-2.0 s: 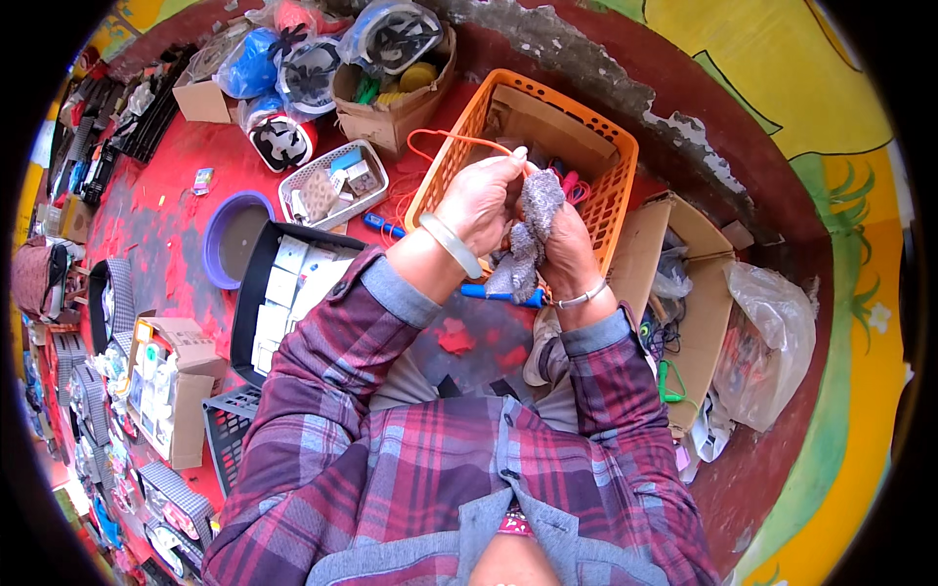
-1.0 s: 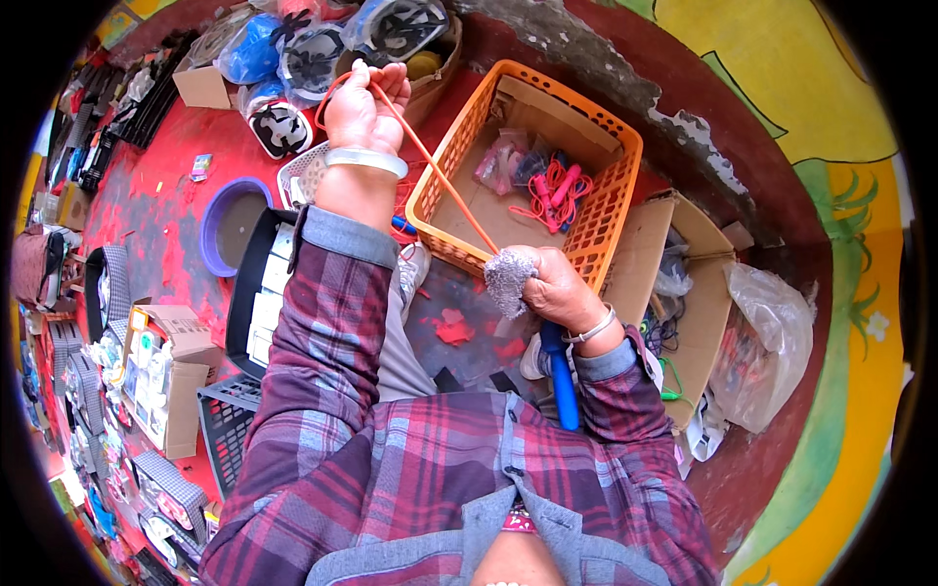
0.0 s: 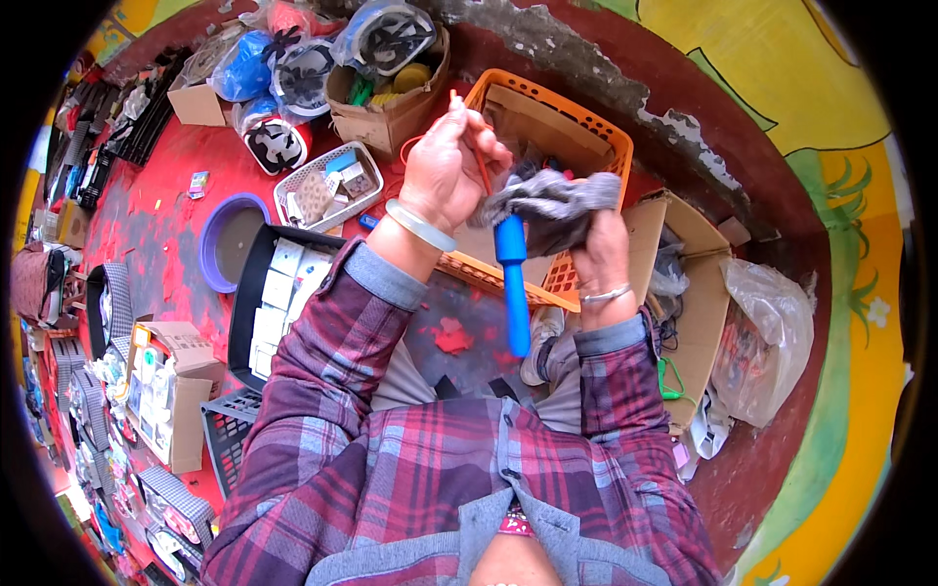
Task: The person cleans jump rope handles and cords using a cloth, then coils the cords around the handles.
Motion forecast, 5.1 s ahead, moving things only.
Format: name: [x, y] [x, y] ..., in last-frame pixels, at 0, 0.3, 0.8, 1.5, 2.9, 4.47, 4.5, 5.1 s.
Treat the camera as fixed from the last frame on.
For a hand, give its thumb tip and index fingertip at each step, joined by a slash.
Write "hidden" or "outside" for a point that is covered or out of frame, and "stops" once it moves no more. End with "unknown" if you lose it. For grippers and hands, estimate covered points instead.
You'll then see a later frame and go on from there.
orange jump rope with blue handles: [488, 185] [494, 191] [517, 196] [507, 178] [532, 160] [588, 164] [588, 159] [568, 146]
grey cleaning cloth: [557, 202] [619, 192] [572, 198] [520, 235] [621, 177] [548, 185] [550, 183] [556, 190]
left hand: [459, 103]/[476, 117] [438, 102]/[454, 116] [496, 129]/[519, 145] [486, 121]/[512, 127] [544, 197]/[539, 178] [532, 235]/[509, 217] [533, 234]/[510, 216] [553, 223]/[532, 207]
right hand: [600, 184]/[576, 181] [674, 186]/[648, 170] [594, 179]/[564, 162] [519, 228]/[513, 199] [674, 187]/[647, 165] [537, 181]/[544, 163] [538, 181]/[544, 162] [540, 185]/[549, 168]

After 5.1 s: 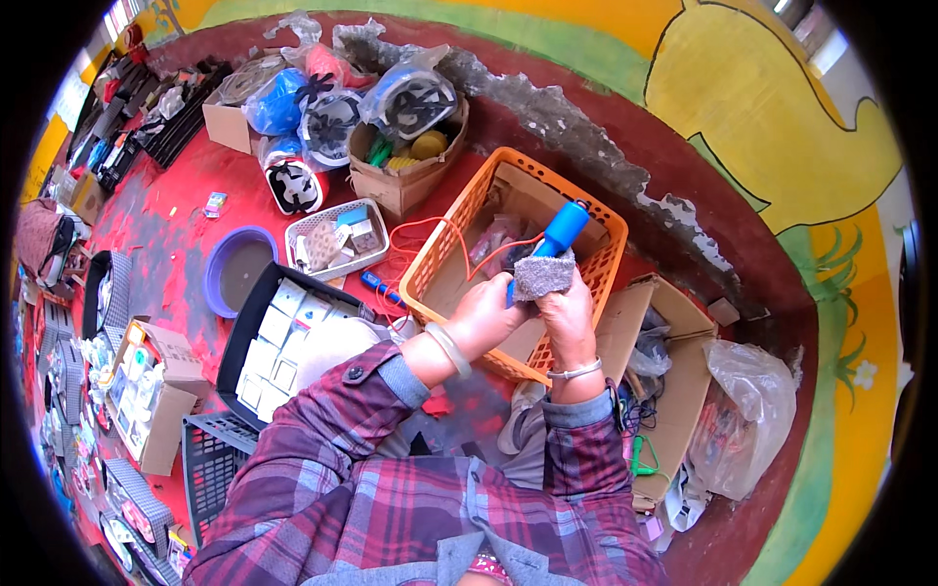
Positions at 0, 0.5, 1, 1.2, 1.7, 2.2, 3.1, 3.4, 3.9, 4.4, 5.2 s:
orange jump rope with blue handles: [558, 236] [567, 236] [547, 302] [596, 255] [590, 250] [501, 246] [444, 236] [463, 235] [510, 254] [571, 257] [546, 300]
grey cleaning cloth: [542, 277] [554, 268] [578, 268] [553, 272] [549, 280] [502, 324] [526, 302] [552, 286] [564, 273] [556, 279] [551, 258]
left hand: [537, 306]/[520, 289] [527, 308]/[512, 289] [541, 327]/[519, 312] [533, 325]/[517, 310] [532, 321]/[514, 315] [525, 262]/[531, 272] [441, 196]/[443, 208] [452, 206]/[460, 202] [520, 279]/[523, 250] [535, 324]/[539, 277] [528, 292]/[554, 313]
right hand: [528, 272]/[538, 256] [571, 264]/[552, 252] [601, 261]/[591, 246] [573, 259]/[562, 245] [552, 269]/[544, 262] [500, 307]/[488, 296] [531, 281]/[511, 287] [568, 271]/[538, 269] [603, 273]/[577, 248] [544, 265]/[576, 243] [606, 278]/[547, 241]

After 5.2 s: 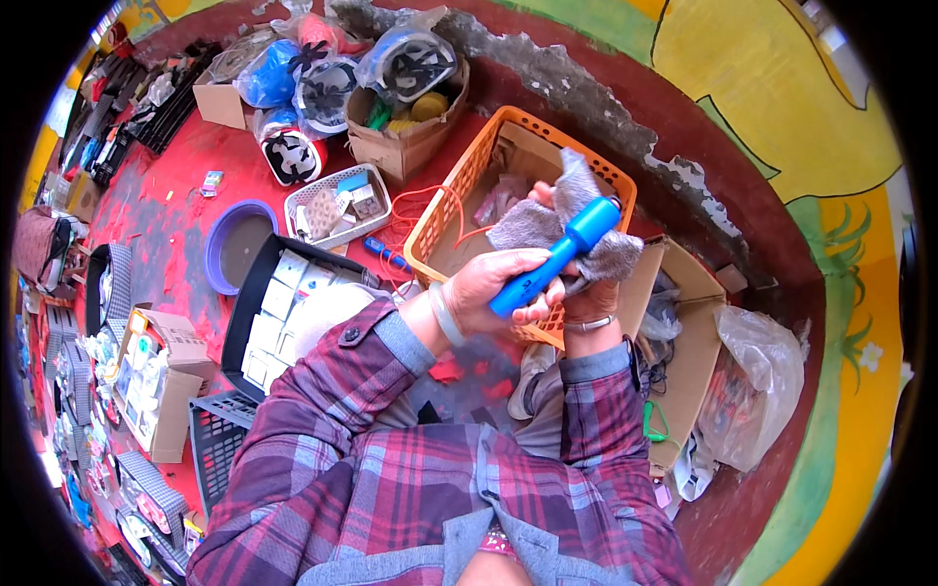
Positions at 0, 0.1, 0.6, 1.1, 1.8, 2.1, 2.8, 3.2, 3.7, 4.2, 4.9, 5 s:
orange jump rope with blue handles: [560, 256] [565, 262] [591, 267] [605, 224] [616, 225] [551, 211] [558, 252] [560, 263] [586, 204] [510, 206] [483, 228] [439, 195]
grey cleaning cloth: [564, 212] [569, 212] [589, 235] [578, 250] [582, 260] [571, 250] [584, 229] [584, 238] [555, 249] [515, 265] [487, 293] [470, 317]
left hand: [541, 248]/[569, 270] [542, 256]/[577, 282] [552, 287]/[565, 313] [560, 290]/[550, 281] [559, 301]/[564, 306] [527, 240]/[537, 266] [538, 288]/[525, 262] [544, 300]/[531, 269] [527, 218]/[508, 192] [534, 218]/[531, 217] [495, 185]/[496, 196] [430, 139]/[434, 153]
right hand: [622, 233]/[559, 196] [629, 225]/[564, 189] [634, 237]/[573, 202] [591, 226]/[573, 220] [598, 246]/[565, 223] [579, 230]/[552, 217] [603, 219]/[583, 204] [594, 232]/[568, 217] [553, 234]/[543, 224] [500, 279]/[487, 257] [473, 280]/[465, 270] [466, 311]/[455, 301]

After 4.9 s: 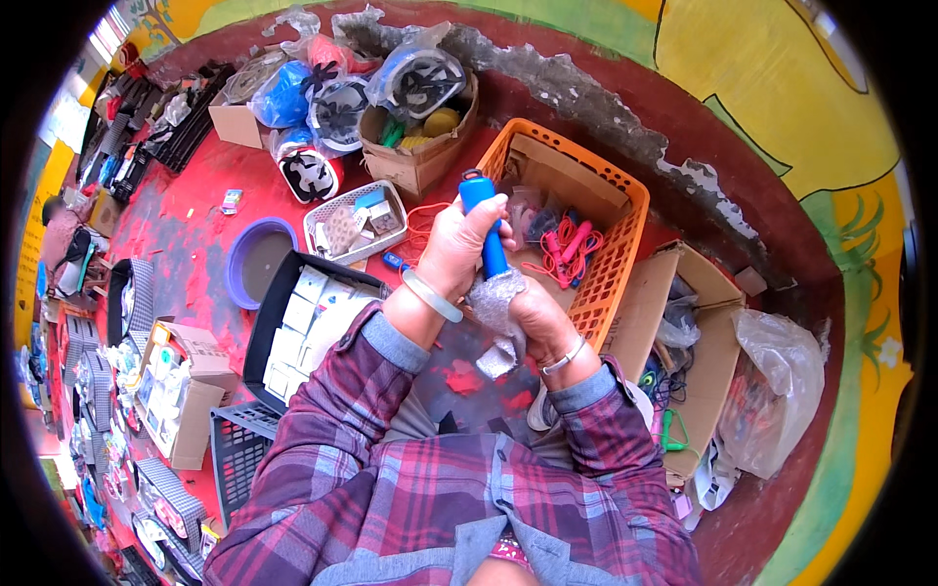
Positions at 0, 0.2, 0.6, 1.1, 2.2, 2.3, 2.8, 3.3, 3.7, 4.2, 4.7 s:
orange jump rope with blue handles: [491, 242] [448, 210] [478, 249] [474, 284] [496, 238] [493, 234] [489, 217] [572, 213] [526, 263] [547, 177] [529, 238]
grey cleaning cloth: [497, 305] [481, 329] [607, 243] [513, 290] [523, 283] [521, 278] [521, 277] [599, 316] [584, 256] [552, 267] [501, 332]
left hand: [500, 199]/[504, 209] [436, 157]/[442, 170] [494, 197]/[508, 203] [500, 305]/[503, 288] [530, 258]/[520, 247] [523, 244]/[519, 240] [476, 173]/[472, 177] [538, 152]/[539, 163] [578, 209]/[577, 236] [565, 196]/[569, 215] [542, 160]/[546, 179]
right hand: [483, 292]/[475, 283] [477, 323]/[466, 314] [621, 239]/[604, 208] [491, 311]/[480, 258] [514, 276]/[515, 262] [512, 272]/[509, 260] [525, 282]/[512, 283] [634, 280]/[596, 292] [604, 224]/[580, 226] [572, 226]/[548, 221] [499, 313]/[476, 320]

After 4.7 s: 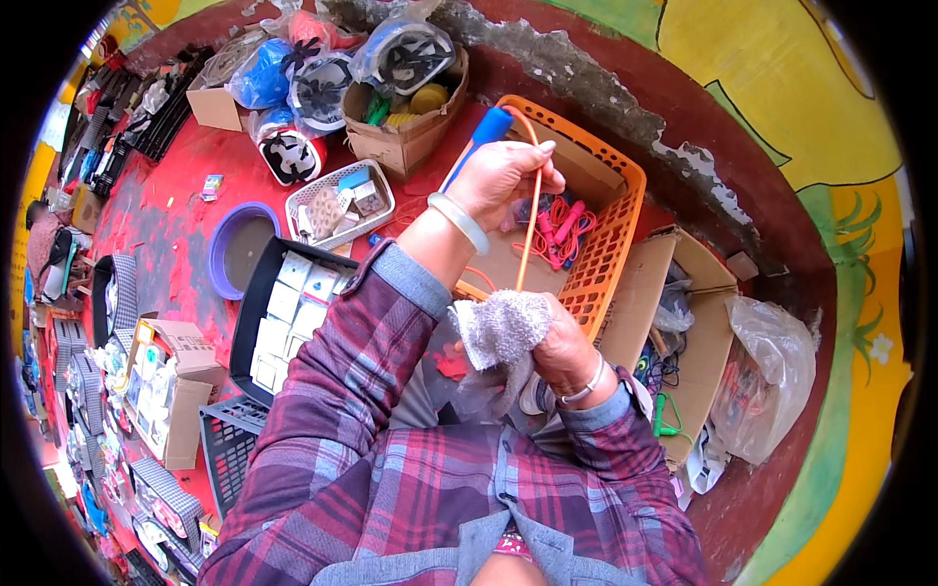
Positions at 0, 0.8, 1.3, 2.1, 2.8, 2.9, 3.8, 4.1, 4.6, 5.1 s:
orange jump rope with blue handles: [531, 227] [518, 301] [524, 239] [621, 246] [556, 215] [549, 219] [566, 254] [610, 182] [552, 198] [538, 267]
grey cleaning cloth: [503, 331] [567, 271] [497, 329] [631, 323] [551, 283] [545, 299] [624, 488] [642, 254] [543, 261] [533, 463]
left hand: [543, 142]/[547, 163] [589, 214]/[595, 237] [545, 165]/[550, 180] [552, 179]/[565, 224] [559, 172]/[566, 196] [546, 158]/[554, 179] [461, 114]/[482, 129] [553, 136]/[584, 205] [550, 157]/[558, 171] [509, 137]/[519, 144]
right hand: [500, 311]/[475, 318] [582, 236]/[555, 251] [496, 313]/[471, 307] [670, 307]/[642, 274] [555, 253]/[532, 268] [548, 270]/[524, 288] [663, 475]/[629, 463] [674, 219]/[628, 216] [550, 223]/[527, 241] [540, 478]/[513, 446]

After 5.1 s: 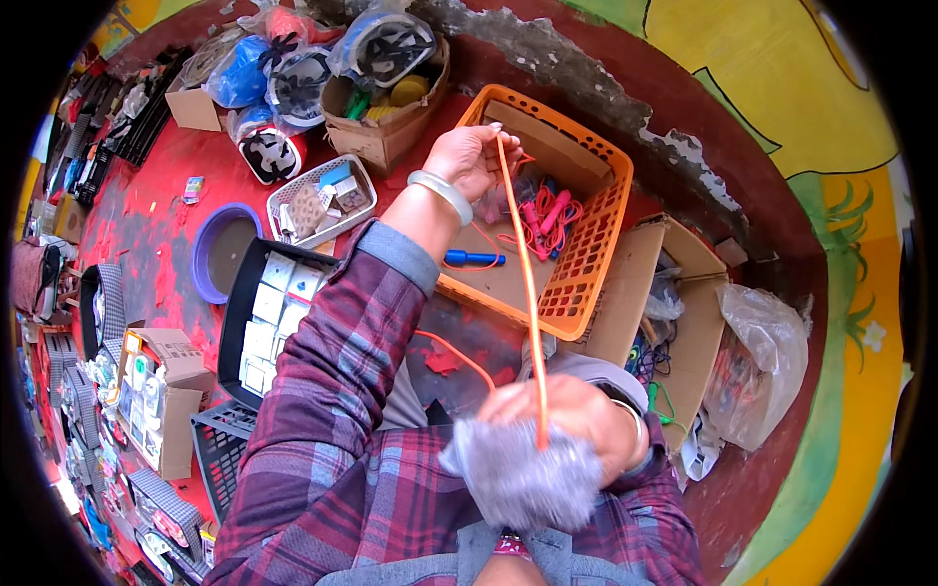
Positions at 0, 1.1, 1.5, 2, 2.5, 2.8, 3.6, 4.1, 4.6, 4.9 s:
orange jump rope with blue handles: [525, 264] [537, 203] [537, 228] [606, 190] [498, 293] [524, 208] [619, 189] [553, 176] [515, 217] [510, 237]
grey cleaning cloth: [525, 472] [527, 286] [538, 394] [635, 408] [548, 262] [516, 301] [634, 426] [547, 250] [502, 326] [499, 380]
left hand: [492, 127]/[503, 134] [536, 153]/[543, 159] [503, 119]/[513, 124] [495, 123]/[518, 151] [574, 203]/[582, 214] [527, 145]/[538, 152] [471, 112]/[490, 124] [569, 188]/[577, 204] [527, 138]/[532, 152] [505, 130]/[511, 140]
right hand: [533, 487]/[504, 456] [527, 245]/[503, 265] [534, 389]/[504, 374] [673, 354]/[632, 339] [556, 222]/[533, 228] [517, 259]/[500, 284] [686, 410]/[630, 376] [562, 203]/[532, 219] [497, 297]/[476, 314] [489, 376]/[462, 361]

